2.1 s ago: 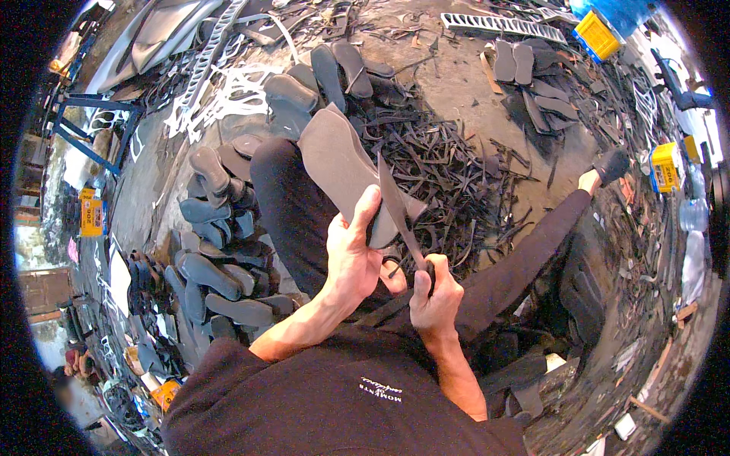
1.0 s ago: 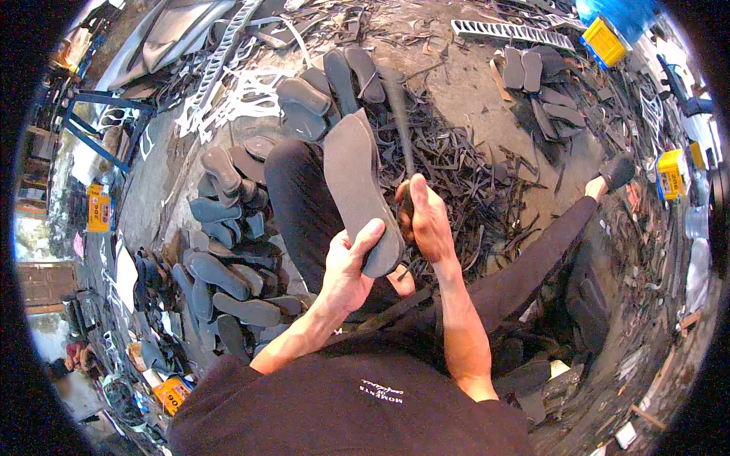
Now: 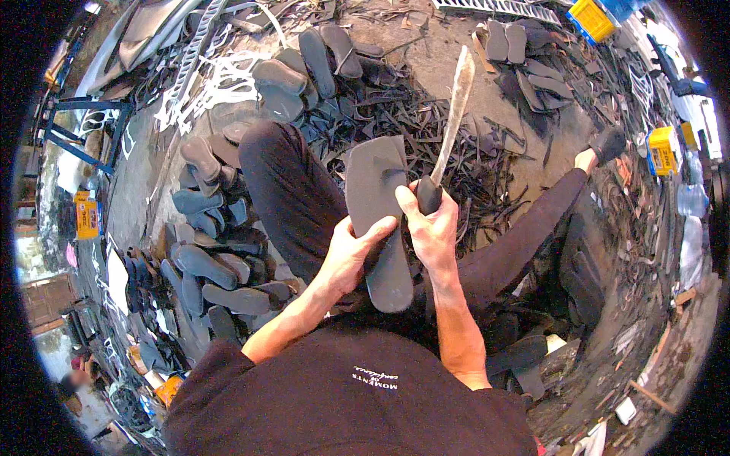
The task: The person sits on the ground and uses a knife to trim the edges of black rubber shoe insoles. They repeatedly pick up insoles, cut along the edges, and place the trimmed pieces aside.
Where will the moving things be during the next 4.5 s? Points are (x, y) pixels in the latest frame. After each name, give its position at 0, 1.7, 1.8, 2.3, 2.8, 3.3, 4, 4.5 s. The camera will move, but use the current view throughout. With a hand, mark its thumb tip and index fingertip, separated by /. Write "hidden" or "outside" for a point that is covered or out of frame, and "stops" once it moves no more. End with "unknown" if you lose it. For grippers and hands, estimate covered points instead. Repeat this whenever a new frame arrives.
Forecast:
long knife with black handle: (449, 135) (451, 149) (464, 160) (442, 172) (420, 184) (399, 196) (386, 199) (375, 198)
black rubber insole: (381, 222) (380, 275) (382, 271) (358, 220) (355, 219) (364, 272) (325, 148) (323, 162)
left hand: (388, 218)/(386, 211) (426, 216)/(422, 208) (428, 230)/(424, 218) (402, 206)/(399, 189) (398, 206)/(395, 188) (416, 276)/(412, 260) (346, 160)/(350, 162) (343, 183)/(344, 184)
right hand: (400, 189)/(406, 195) (465, 214)/(446, 232) (478, 201)/(452, 224) (483, 254)/(473, 274) (478, 260)/(476, 279) (440, 236)/(436, 259) (414, 236)/(410, 249) (388, 219)/(390, 234)

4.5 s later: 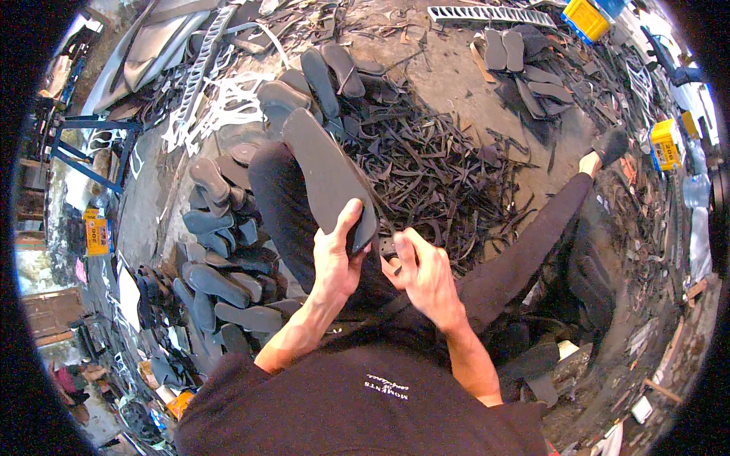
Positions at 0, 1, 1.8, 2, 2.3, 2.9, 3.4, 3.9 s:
long knife with black handle: (382, 217) (510, 222) (514, 234) (590, 289) (578, 290) (568, 126) (563, 132) (501, 191)
black rubber insole: (330, 182) (454, 243) (469, 252) (546, 330) hidden hidden hidden hidden
black rubber insole: hidden hidden hidden hidden hidden (550, 92) (544, 87) (441, 158)
black rubber insole: hidden hidden hidden hidden hidden hidden (551, 111) (461, 182)
stack of black rubber insole sheets: (538, 97) (538, 97) (538, 97) (538, 97) (538, 97) (538, 97) (532, 107) (494, 153)
left hand: (350, 203)/(351, 203) (420, 202)/(412, 171) (456, 186)/(444, 194) (430, 190)/(427, 168) (445, 205)/(440, 177) (436, 158)/(429, 146) (435, 162)/(428, 151) (438, 185)/(420, 140)
right hand: (395, 237)/(398, 250) (465, 259)/(468, 247) (479, 267)/(485, 266) (576, 323)/(574, 306) (563, 278)/(558, 269) (552, 108)/(547, 130) (541, 118)/(542, 128) (477, 213)/(491, 214)

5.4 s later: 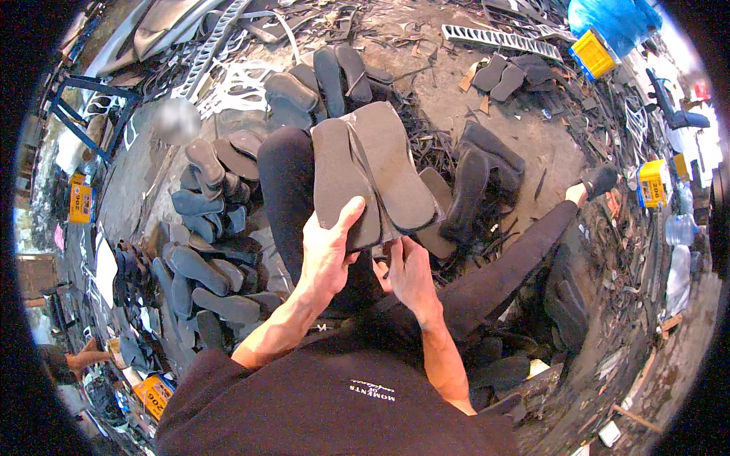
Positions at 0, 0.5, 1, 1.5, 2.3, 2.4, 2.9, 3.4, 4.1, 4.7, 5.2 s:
long knife with black handle: (379, 214) (398, 191) (418, 168) (412, 246) (401, 198) (406, 183) (394, 210) (385, 239) (372, 174) (384, 236) (380, 189)
black rubber insole: (343, 185) (345, 187) (373, 205) (373, 270) (404, 298) (410, 306) (345, 162) (342, 186) (347, 196) (357, 232) (349, 259)
black rubber insole: (394, 166) (398, 168) (467, 197) stops
left hand: (357, 201)/(349, 201) (359, 203)/(354, 206) (379, 233)/(382, 227) (387, 200)/(396, 223) (445, 273)/(445, 274) (445, 269)/(444, 268) (372, 181)/(378, 189) (359, 220)/(369, 227) (355, 237)/(364, 245) (351, 172)/(357, 181) (384, 227)/(376, 226)
right hand: (389, 240)/(390, 249) (366, 206)/(359, 190) (403, 201)/(391, 201) (427, 285)/(424, 283) (444, 225)/(442, 257) (453, 211)/(442, 247) (410, 261)/(414, 257) (398, 259)/(396, 266) (376, 187)/(375, 197) (397, 266)/(397, 267) (408, 227)/(404, 248)

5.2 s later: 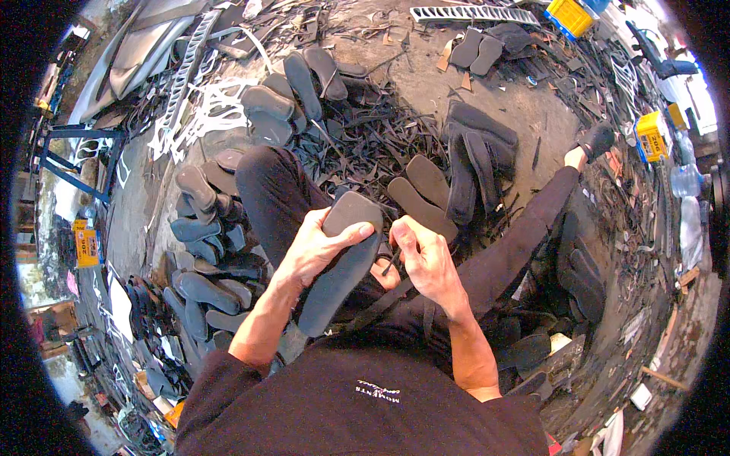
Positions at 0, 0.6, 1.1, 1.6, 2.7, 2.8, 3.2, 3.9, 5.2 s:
long knife with black handle: (363, 188) (374, 201) (390, 183) (354, 206) (468, 176) (465, 177) (451, 184) (427, 199) (445, 193)
black rubber insole: (340, 264) (351, 284) (308, 175) (312, 195) (154, 310) hidden hidden hidden hidden
black rubber insole: (460, 180) (460, 180) (460, 180) (460, 180) (462, 171) (460, 169) (424, 190) (401, 203) (357, 230)
left hand: (373, 226)/(367, 226) (386, 293)/(376, 274) (332, 181)/(325, 177) (337, 217)/(335, 209) (189, 269)/(193, 250) (225, 254)/(228, 238) (410, 199)/(407, 194) (410, 220)/(402, 203) (392, 215)/(388, 197)
right hand: (396, 223)/(398, 244) (410, 238)/(407, 265) (419, 236)/(410, 256) (382, 246)/(386, 258) (445, 203)/(476, 191) (450, 204)/(474, 193) (433, 237)/(430, 245) (440, 227)/(440, 233) (473, 233)/(450, 248)

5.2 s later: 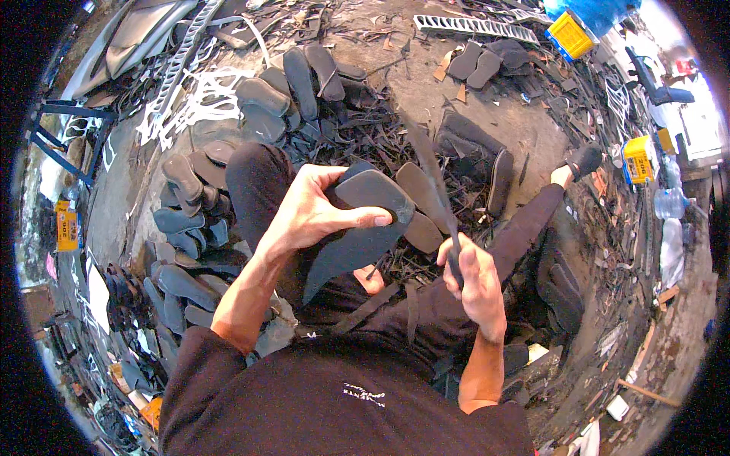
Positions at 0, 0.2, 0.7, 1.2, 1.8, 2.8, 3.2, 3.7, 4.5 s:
long knife with black handle: (440, 203) (472, 186) (409, 199) (376, 235) (343, 162) (400, 245) (397, 231) (391, 196) (360, 178)
black rubber insole: (354, 234) (379, 244) (333, 176) (317, 191) (321, 223) (361, 285) (392, 294) (316, 164) (308, 194)
left hand: (388, 221)/(383, 203) (400, 256)/(397, 222) (354, 171)/(329, 166) (334, 199)/(322, 188) (341, 244)/(328, 213) (379, 253)/(389, 259) (416, 261)/(415, 266) (341, 178)/(346, 177) (314, 235)/(332, 242)
right hand: (466, 243)/(441, 256) (429, 260)/(426, 250) (392, 251)/(399, 243) (393, 271)/(396, 277) (349, 175)/(350, 182) (433, 285)/(439, 277) (453, 230)/(466, 257) (407, 258)/(402, 261) (374, 222)/(360, 232)

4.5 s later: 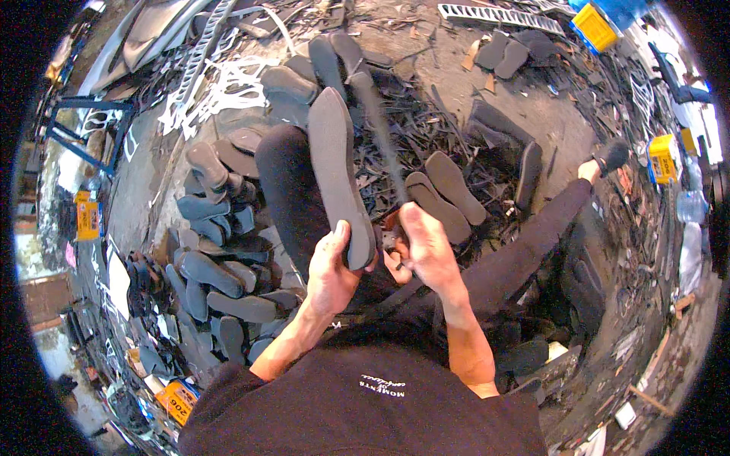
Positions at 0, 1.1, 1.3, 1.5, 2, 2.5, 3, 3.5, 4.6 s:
long knife with black handle: (391, 165) (512, 235) (508, 229) (498, 223) (510, 198) (404, 220) (406, 212) (371, 168) (414, 224)
black rubber insole: (437, 207) (437, 207) (437, 207) (451, 216) (510, 115) (328, 157) (318, 172) (301, 177) (335, 268)
black rubber insole: (456, 188) (456, 188) (456, 188) (460, 199) (483, 124) (378, 121) (385, 134) (383, 141) (416, 158)
left hand: (344, 222)/(362, 230) (431, 189)/(458, 168) (434, 180)/(463, 169) (433, 181)/(463, 171) (433, 135)/(424, 109) (354, 149)/(310, 143) (364, 164)/(327, 146) (359, 176)/(325, 152) (374, 189)/(387, 203)
right hand: (406, 210)/(391, 220) (496, 244)/(483, 235) (487, 246)/(476, 247) (476, 243)/(471, 247) (477, 237)/(478, 226) (408, 256)/(418, 242) (408, 245)/(415, 234) (378, 209)/(380, 185) (436, 265)/(442, 252)

